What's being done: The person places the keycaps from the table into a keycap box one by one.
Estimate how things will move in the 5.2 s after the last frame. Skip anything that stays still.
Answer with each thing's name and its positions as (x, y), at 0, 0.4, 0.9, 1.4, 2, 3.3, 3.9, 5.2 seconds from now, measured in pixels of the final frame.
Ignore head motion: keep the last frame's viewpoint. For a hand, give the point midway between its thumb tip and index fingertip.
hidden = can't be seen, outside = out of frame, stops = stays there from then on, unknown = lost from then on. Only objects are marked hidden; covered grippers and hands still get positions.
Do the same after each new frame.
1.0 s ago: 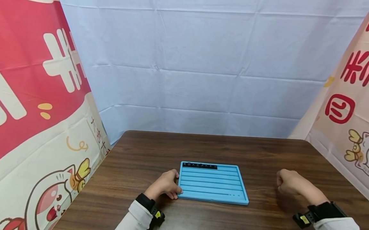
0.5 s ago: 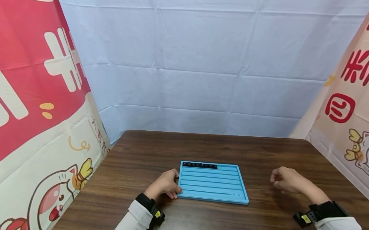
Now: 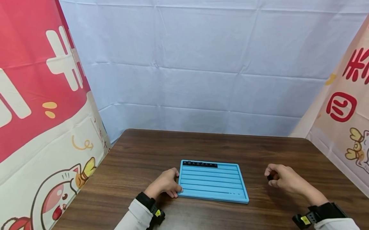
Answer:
small black keycap: (270, 177) (267, 176) (265, 175) (262, 174) (260, 173) (251, 172) (242, 170) (225, 166)
right hand: (271, 180) (269, 178) (265, 176) (262, 175) (261, 174) (254, 174) (245, 172) (230, 167)

